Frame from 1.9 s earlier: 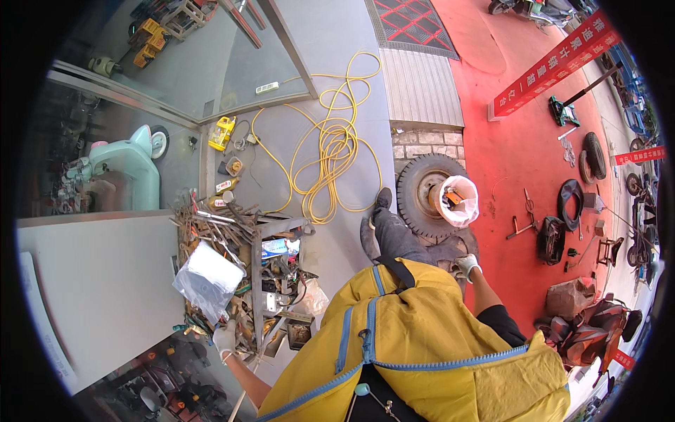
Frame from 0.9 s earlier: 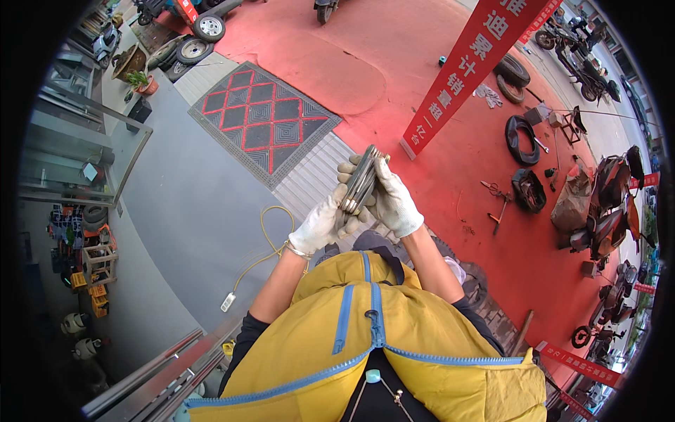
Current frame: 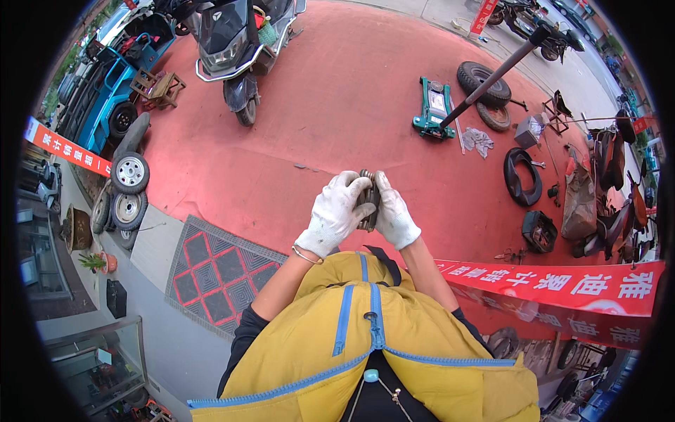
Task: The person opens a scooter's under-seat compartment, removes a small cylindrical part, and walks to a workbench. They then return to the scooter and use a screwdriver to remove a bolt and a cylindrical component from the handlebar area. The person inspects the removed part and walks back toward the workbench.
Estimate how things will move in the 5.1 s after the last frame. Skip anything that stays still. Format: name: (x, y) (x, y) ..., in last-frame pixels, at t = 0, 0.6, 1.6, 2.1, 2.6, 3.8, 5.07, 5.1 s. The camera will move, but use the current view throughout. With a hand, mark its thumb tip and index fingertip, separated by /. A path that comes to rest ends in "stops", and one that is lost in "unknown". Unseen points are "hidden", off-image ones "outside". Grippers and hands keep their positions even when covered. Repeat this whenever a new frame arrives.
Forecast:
folding hex key set: (367, 200) (386, 35) outside outside outside outside outside outside
left hand: (370, 206)/(368, 180) (381, 36)/(381, 32) outside outside outside outside outside outside/(534, 1)
right hand: (386, 171)/(359, 179) (393, 25)/(380, 30) outside outside outside outside outside outside

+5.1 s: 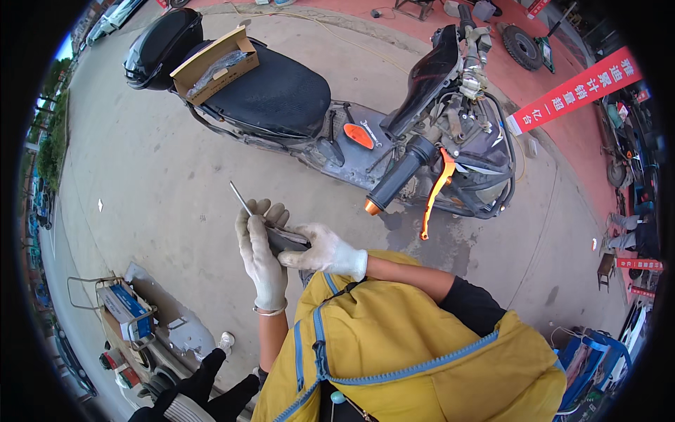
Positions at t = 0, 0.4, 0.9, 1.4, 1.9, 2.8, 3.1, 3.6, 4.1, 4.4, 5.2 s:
folding hex key set: (283, 241) (310, 154) (399, 132) (410, 127) (412, 121) (396, 128) (401, 132) (404, 139) (400, 143) (397, 141) (408, 132)
left hand: (250, 222)/(254, 205) (334, 114)/(348, 114) (414, 131)/(423, 130) (421, 131)/(430, 128) (429, 127)/(425, 125) (424, 126)/(415, 130) (433, 132)/(427, 134) (438, 135)/(423, 140) (442, 140)/(422, 148) (444, 140)/(425, 149) (432, 133)/(429, 131)
right hand: (286, 262)/(281, 243) (341, 186)/(362, 173) (395, 193)/(420, 202) (394, 194)/(418, 205) (392, 195)/(417, 207) (366, 122)/(383, 124) (373, 126)/(375, 129) (381, 131)/(377, 137) (382, 134)/(380, 137) (381, 131)/(378, 136) (373, 123)/(385, 126)

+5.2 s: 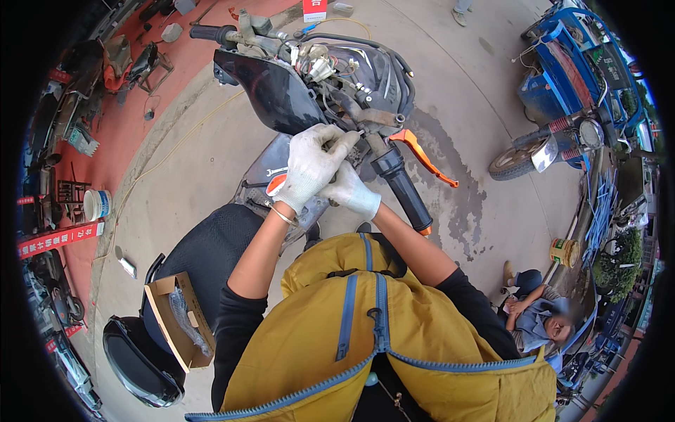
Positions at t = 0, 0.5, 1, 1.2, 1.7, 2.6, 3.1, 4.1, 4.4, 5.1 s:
folding hex key set: (335, 160) (336, 160) (342, 171) (344, 176) (357, 205) (353, 217) (342, 212) (351, 184) (347, 180) (344, 170)
left hand: (351, 140)/(344, 139) (353, 142)/(347, 138) (357, 141)/(356, 145) (361, 143)/(365, 150) (360, 160)/(373, 169) (368, 153)/(369, 155) (367, 153)/(367, 154) (312, 174)/(311, 165) (317, 176)/(314, 166) (331, 176)/(319, 167)
right hand: (311, 192)/(313, 176) (309, 183)/(313, 164) (324, 198)/(331, 192) (332, 203)/(339, 200) (349, 230)/(351, 206) (350, 206)/(353, 193) (336, 193)/(335, 189) (335, 197)/(340, 201) (338, 192)/(343, 195) (334, 176)/(346, 169)

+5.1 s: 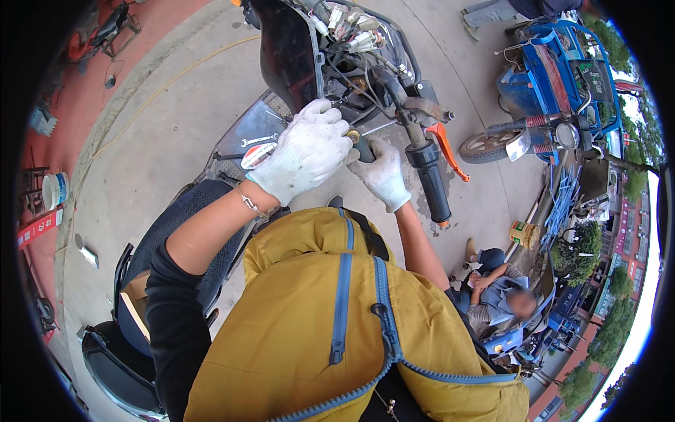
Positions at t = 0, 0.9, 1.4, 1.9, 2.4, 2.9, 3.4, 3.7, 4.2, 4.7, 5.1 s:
folding hex key set: (362, 150) (363, 151) (374, 166) (369, 159) (374, 163) (372, 158) (386, 177) (390, 177) (395, 173) (404, 183) (384, 180)
left hand: (352, 156)/(337, 144) (332, 177)/(329, 162) (353, 152)/(357, 120) (331, 154)/(329, 138) (352, 144)/(361, 120) (367, 163)/(365, 132) (387, 147)/(382, 145) (393, 144)/(383, 143) (402, 134)/(385, 143) (401, 132)/(390, 142) (403, 134)/(391, 146)
right hand: (348, 155)/(358, 148) (348, 168)/(362, 176) (361, 144)/(352, 164) (359, 138)/(350, 154) (367, 145)/(357, 155) (361, 166)/(363, 173) (367, 182)/(375, 189) (371, 179)/(376, 189) (372, 175)/(381, 183) (381, 157)/(379, 181) (388, 150)/(369, 153)

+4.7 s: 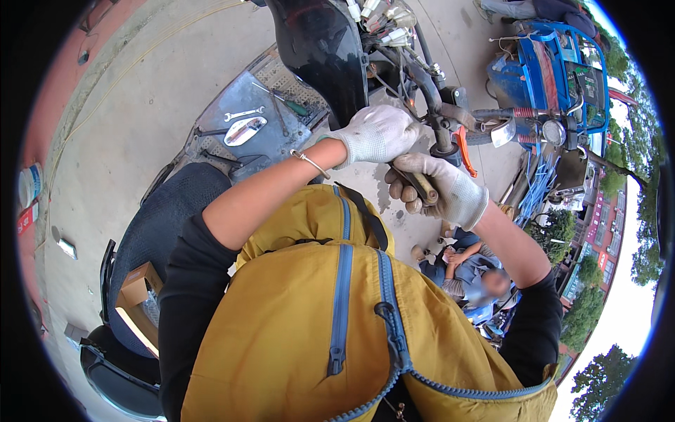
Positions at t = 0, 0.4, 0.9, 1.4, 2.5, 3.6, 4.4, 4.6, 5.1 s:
folding hex key set: (416, 180) (397, 177) (392, 172) (383, 171) (339, 93) (324, 106) (359, 165) (356, 161) (342, 158)
left hand: (417, 128)/(400, 134) (418, 130)/(400, 138) (406, 118)/(405, 121) (394, 196)/(411, 177) (373, 79)/(382, 77) (308, 55)/(304, 52) (361, 157)/(365, 174) (350, 145)/(377, 185) (353, 188)/(340, 161)
right hand: (398, 155)/(392, 177) (407, 149)/(391, 152) (396, 135)/(383, 144) (362, 164)/(368, 126) (335, 98)/(330, 91) (342, 107)/(336, 129) (353, 121)/(346, 127) (373, 106)/(344, 108) (393, 118)/(358, 116)

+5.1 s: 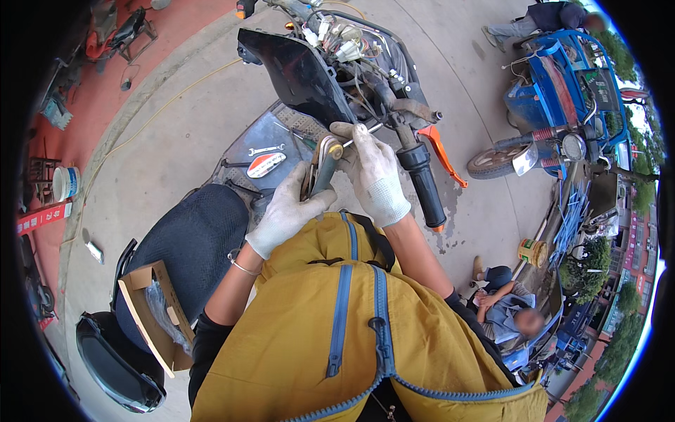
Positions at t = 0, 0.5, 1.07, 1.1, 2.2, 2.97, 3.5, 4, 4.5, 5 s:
folding hex key set: (322, 169) (335, 163) (332, 163) (332, 163) (326, 160) (322, 167) (316, 163) (320, 164) (323, 163) (328, 184)
left hand: (332, 196)/(326, 175) (332, 182)/(324, 157) (322, 183)/(318, 153) (322, 183)/(319, 153) (312, 157)/(325, 139) (311, 178)/(320, 155) (316, 189)/(318, 153) (329, 179)/(326, 149) (328, 188)/(341, 174) (359, 189)/(361, 169)
right hand: (361, 126)/(335, 131) (380, 124)/(356, 124) (386, 124)/(355, 124) (386, 125)/(356, 125) (380, 120)/(349, 121) (379, 113)/(345, 116) (377, 108)/(346, 110) (377, 114)/(345, 117) (375, 114)/(350, 110) (362, 126)/(341, 134)

